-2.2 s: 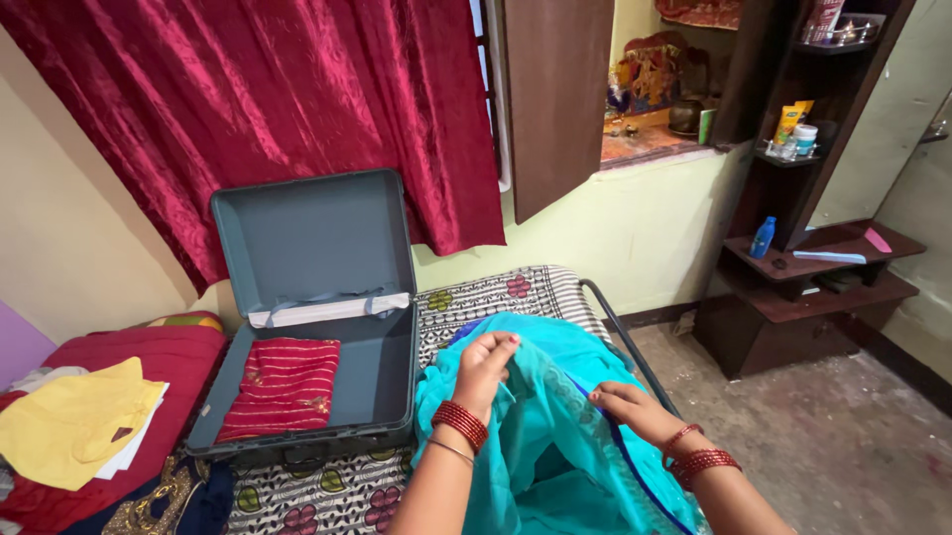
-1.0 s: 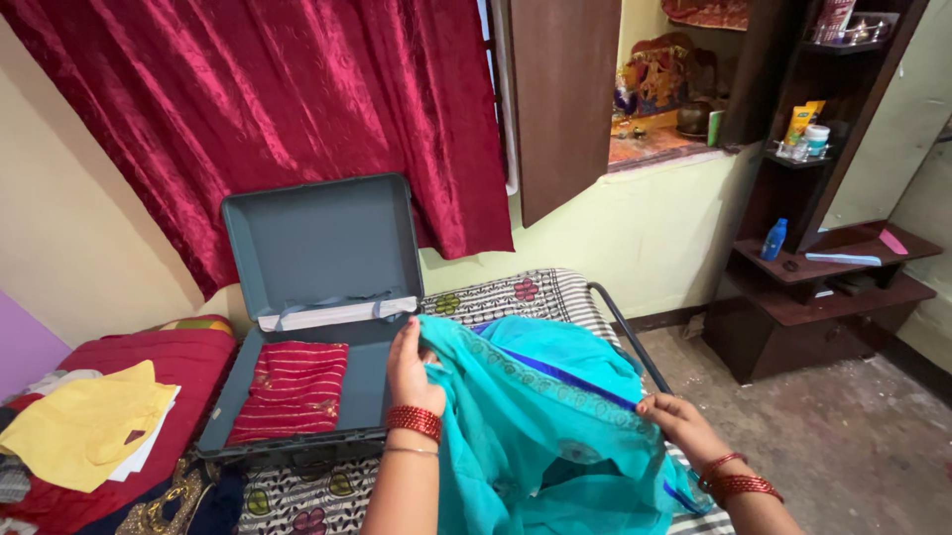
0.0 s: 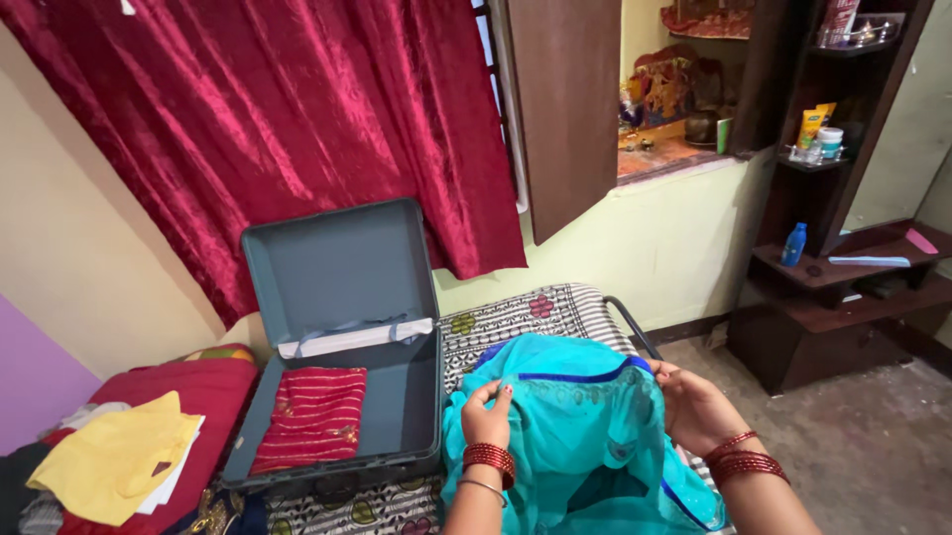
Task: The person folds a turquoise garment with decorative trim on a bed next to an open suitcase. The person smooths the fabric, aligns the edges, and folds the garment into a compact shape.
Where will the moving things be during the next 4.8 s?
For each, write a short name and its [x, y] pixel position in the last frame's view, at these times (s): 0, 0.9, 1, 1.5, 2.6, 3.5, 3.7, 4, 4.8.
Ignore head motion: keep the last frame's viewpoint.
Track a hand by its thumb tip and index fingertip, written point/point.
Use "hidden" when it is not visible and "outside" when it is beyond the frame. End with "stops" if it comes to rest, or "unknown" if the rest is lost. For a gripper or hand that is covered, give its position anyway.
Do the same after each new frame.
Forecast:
turquoise sari with blue trim: [565, 431] [578, 442] [583, 444] [599, 447] [598, 450] [586, 450] [585, 451] stops
left hand: [508, 388]/[500, 385] [660, 435]/[658, 433] [669, 437]/[666, 435] [678, 437]/[673, 439] [663, 442]/[658, 446] [635, 451]/[630, 448] [632, 452]/[627, 450] [630, 454]/[625, 449] [623, 450]/[619, 449]
right hand: [662, 374]/[638, 366] [685, 422]/[670, 398] [691, 427]/[676, 403] [690, 436]/[674, 407] [675, 439]/[660, 414] [655, 441]/[638, 416] [653, 443]/[638, 418] [652, 444]/[636, 416] [645, 445]/[629, 418]

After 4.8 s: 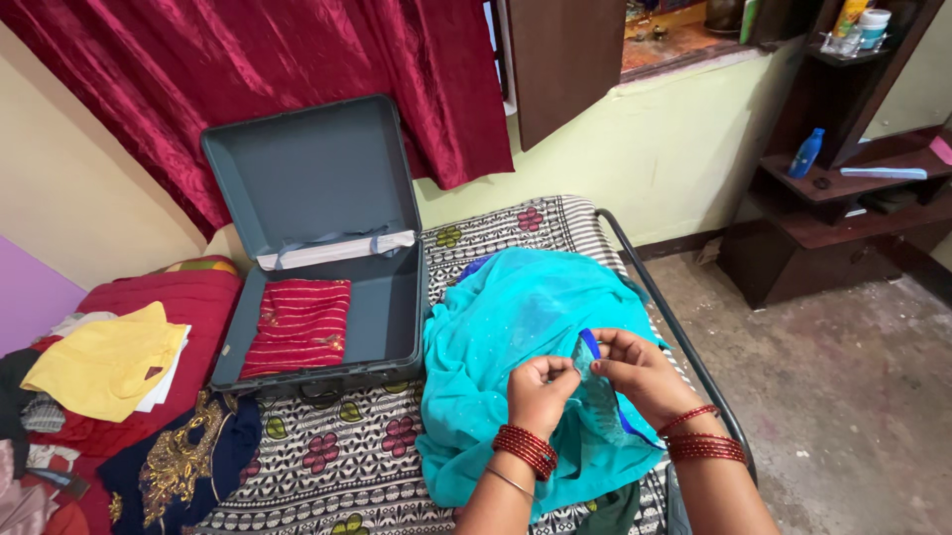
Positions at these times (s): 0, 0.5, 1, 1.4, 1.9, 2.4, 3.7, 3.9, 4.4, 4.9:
left hand: [577, 368]/[574, 366] [577, 371]/[575, 374] [572, 374]/[570, 375] [573, 374]/[573, 378] [570, 376]/[569, 381] [577, 377]/[575, 384] [593, 340]/[596, 338] [598, 360]/[590, 366] [588, 377]/[584, 375] [567, 365]/[568, 365]
right hand: [596, 365]/[585, 338] [596, 363]/[587, 337] [590, 367]/[581, 341] [592, 367]/[582, 341] [589, 371]/[580, 343] [591, 371]/[581, 344] [606, 372]/[593, 366] [614, 366]/[599, 360] [609, 388]/[590, 367] [607, 383]/[598, 375]

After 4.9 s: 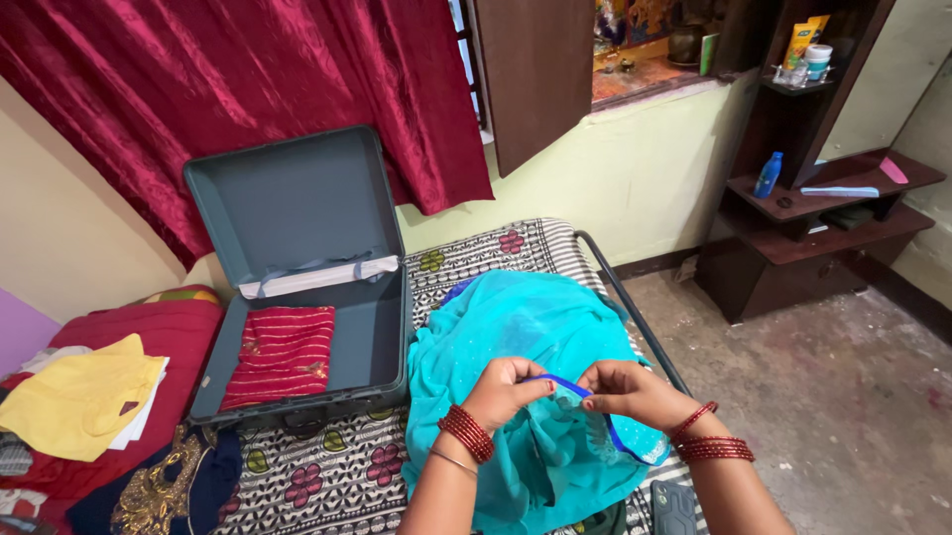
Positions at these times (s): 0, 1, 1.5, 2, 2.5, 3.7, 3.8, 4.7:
turquoise sari with blue trim: [527, 398] [531, 400] [523, 399] [521, 396] [524, 398] [519, 400] [519, 399] [528, 379]
left hand: [549, 386]/[551, 386] [501, 353]/[504, 354] [468, 353]/[473, 353] [483, 367]/[486, 369] [502, 374]/[490, 358] [561, 384]/[561, 385] [560, 383]/[561, 382] [573, 377]/[565, 358]
right hand: [589, 402]/[580, 395] [573, 417]/[566, 387] [562, 404]/[558, 398] [579, 399]/[572, 396] [589, 383]/[595, 391] [592, 383]/[581, 383] [591, 384]/[581, 383] [617, 370]/[598, 377]

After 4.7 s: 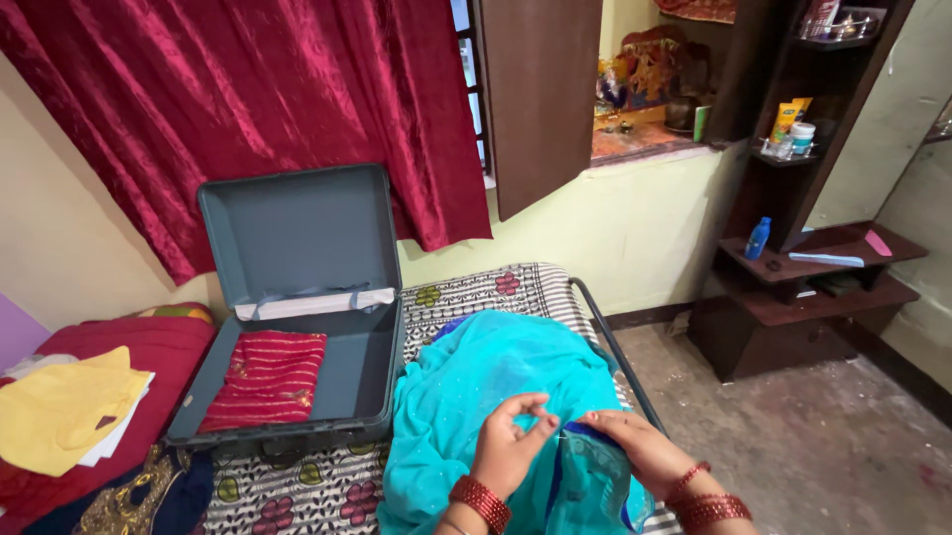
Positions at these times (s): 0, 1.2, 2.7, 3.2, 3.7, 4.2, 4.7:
turquoise sari with blue trim: [509, 422] [499, 426] [474, 424] [463, 420] [459, 410] [479, 407] [453, 373]
left hand: [553, 422]/[547, 402] [490, 368]/[496, 371] [442, 385]/[443, 386] [429, 389]/[432, 390] [414, 388]/[420, 390] [432, 369]/[430, 368] [510, 392]/[502, 372]
right hand: [598, 418]/[580, 425] [546, 451]/[542, 429] [588, 384]/[582, 390] [567, 380]/[561, 387] [548, 371]/[539, 374] [555, 366]/[555, 366] [501, 388]/[495, 381]

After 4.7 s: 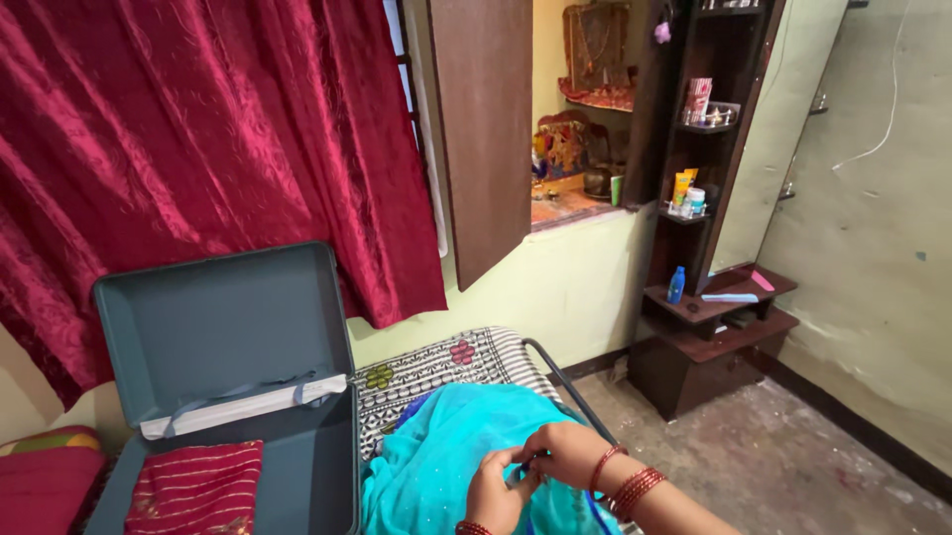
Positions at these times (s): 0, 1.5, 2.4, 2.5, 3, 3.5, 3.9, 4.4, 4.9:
turquoise sari with blue trim: [476, 461] [479, 486] [534, 420] [550, 428] [526, 454] [479, 512] [485, 522] [505, 501] [502, 502]
left hand: [538, 471]/[524, 451] [346, 413]/[359, 419] [397, 392]/[399, 385] [404, 383]/[404, 378] [401, 373]/[395, 368] outside outside [575, 517]/[578, 515] [491, 461]/[500, 449]
right hand: [537, 469]/[527, 462] outside [851, 177]/[827, 169] [793, 222]/[785, 219] [662, 361]/[665, 347] outside outside outside outside

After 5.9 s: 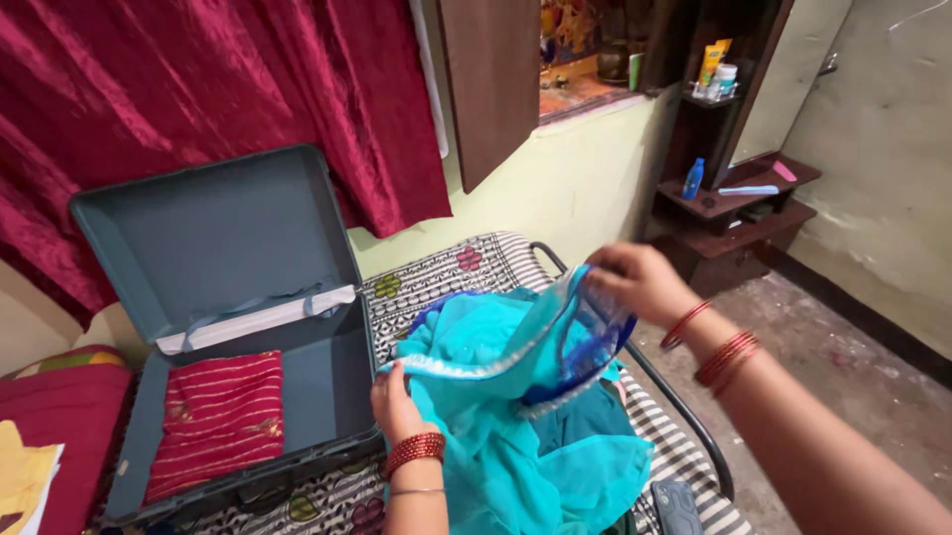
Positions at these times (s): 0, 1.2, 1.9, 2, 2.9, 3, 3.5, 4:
turquoise sari with blue trim: [513, 409] [482, 417] [491, 378] [492, 375] [509, 342] [509, 333] [520, 370] [523, 373]
left hand: [394, 361]/[399, 359] [528, 361]/[523, 357] [540, 308]/[538, 316] [542, 306]/[541, 316] [383, 303]/[392, 300] [375, 301]/[384, 298] [377, 308]/[382, 305] [402, 288]/[392, 292]
right hand: [586, 277]/[582, 273] [542, 363]/[543, 349] [601, 380]/[608, 376] [598, 379]/[605, 376] [678, 168]/[662, 170] [723, 107]/[706, 98] [683, 222]/[679, 222] [627, 246]/[629, 250]

